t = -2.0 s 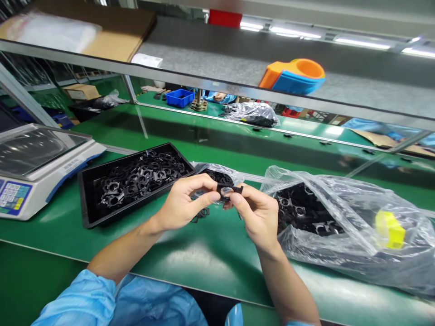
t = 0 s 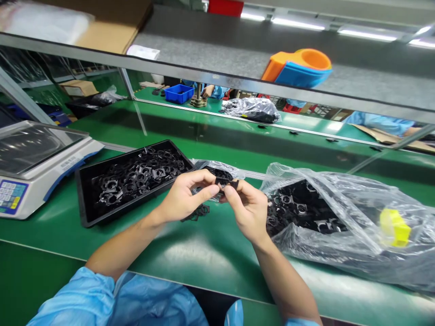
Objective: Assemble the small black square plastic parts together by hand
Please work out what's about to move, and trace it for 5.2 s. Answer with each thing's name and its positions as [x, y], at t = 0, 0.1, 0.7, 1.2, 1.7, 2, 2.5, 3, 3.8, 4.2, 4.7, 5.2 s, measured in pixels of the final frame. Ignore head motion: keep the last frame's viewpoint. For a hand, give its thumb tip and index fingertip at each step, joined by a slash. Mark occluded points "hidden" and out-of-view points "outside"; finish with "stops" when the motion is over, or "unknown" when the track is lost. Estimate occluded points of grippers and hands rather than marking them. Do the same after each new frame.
right hand: [224, 184]/[222, 200] [223, 185]/[222, 202] [222, 186]/[222, 198] [221, 187]/[221, 199] [219, 188]/[220, 201] [218, 188]/[219, 202] [217, 189]/[218, 200] [218, 190]/[217, 200] [214, 190]/[216, 204] stops

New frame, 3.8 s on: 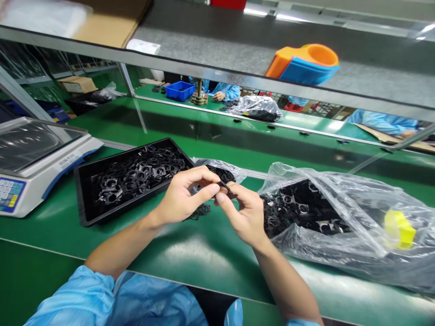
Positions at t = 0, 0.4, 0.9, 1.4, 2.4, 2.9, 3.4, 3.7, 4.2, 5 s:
left hand: [221, 186]/[219, 185] [220, 186]/[220, 185] [220, 186]/[221, 186] [221, 186]/[221, 186] [219, 185]/[222, 185] [219, 186]/[221, 184] [223, 186]/[219, 184] [223, 183]/[220, 181] [218, 181]/[222, 177] [218, 181]/[220, 173]
right hand: [216, 191]/[218, 204] [216, 191]/[218, 204] [216, 191]/[218, 204] [215, 190]/[217, 204] [219, 189]/[219, 198] [225, 190]/[223, 186] [225, 189]/[225, 184] [226, 185]/[224, 182] [229, 184]/[226, 174] [227, 186]/[227, 172]

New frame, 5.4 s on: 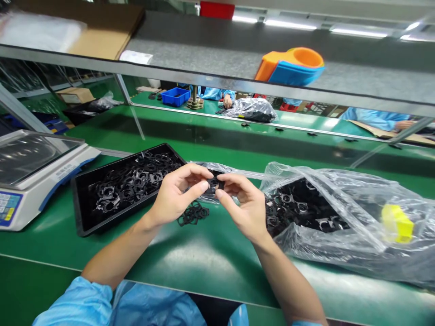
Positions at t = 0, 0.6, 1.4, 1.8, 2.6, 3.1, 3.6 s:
black square plastic assembly: [214, 184] [217, 183] [218, 189] [220, 193] [210, 190] hidden hidden
left hand: [211, 182]/[211, 178] [210, 179]/[209, 176] [212, 187]/[215, 184] [215, 196]/[218, 190] [207, 188]/[208, 182] [124, 179]/[125, 179] [138, 226]/[145, 223]
right hand: [215, 190]/[215, 178] [219, 192]/[215, 177] [224, 187]/[218, 187] [217, 189]/[215, 186] [203, 198]/[204, 210] [201, 210]/[198, 221] [196, 211]/[195, 217]

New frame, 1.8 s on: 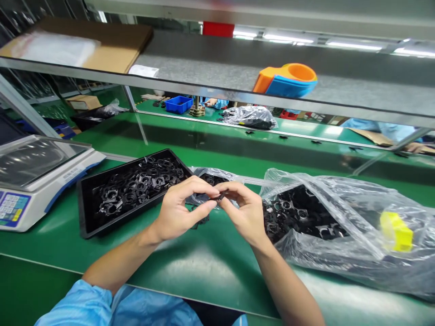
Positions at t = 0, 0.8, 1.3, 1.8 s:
black square plastic assembly: [219, 197] [209, 194] hidden hidden
left hand: [214, 200]/[217, 194] [207, 192]/[208, 187] [127, 183]/[128, 182] [138, 229]/[145, 226]
right hand: [216, 193]/[214, 191] [203, 202]/[204, 214] [201, 213]/[198, 223] [195, 214]/[194, 220]

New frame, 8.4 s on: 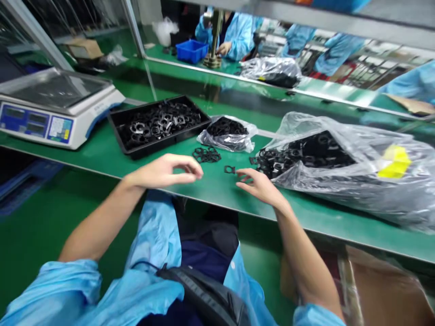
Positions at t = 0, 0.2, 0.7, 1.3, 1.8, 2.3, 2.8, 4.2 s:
black square plastic frame: [230, 169] [231, 170] [233, 161] [225, 156] [226, 156] [233, 156] [239, 154] [235, 152]
left hand: [198, 168]/[198, 166] [217, 159]/[217, 160] [231, 143]/[232, 146] [216, 128]/[217, 128] [227, 137]/[227, 140] [230, 147]/[230, 147] [235, 160]/[237, 154] [235, 154]/[233, 155]
right hand: [234, 183]/[233, 174] [231, 174]/[230, 167] [232, 164]/[231, 158] [221, 159]/[220, 152] [229, 155]/[224, 154] [234, 155]/[233, 155] [241, 153]/[239, 153] [236, 155]/[237, 151]

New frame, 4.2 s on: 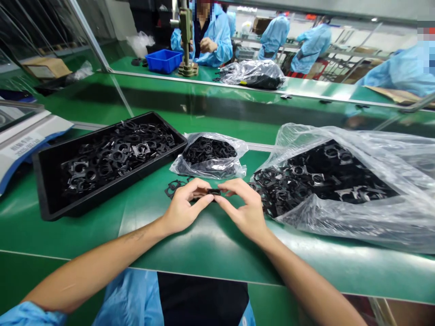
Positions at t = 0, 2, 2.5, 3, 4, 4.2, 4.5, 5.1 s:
black square plastic frame: [213, 193] [209, 207] [209, 202] [211, 201] [213, 196] stops
thin black square ring piece: [212, 191] [209, 205] [209, 201] [210, 199] [213, 195] stops
right hand: [216, 195]/[216, 188] [203, 213]/[214, 213] [204, 213]/[210, 204] [209, 203]/[207, 199] [215, 195]/[210, 197] [216, 195]/[213, 196] [216, 197]/[215, 196] [215, 199]/[210, 197]

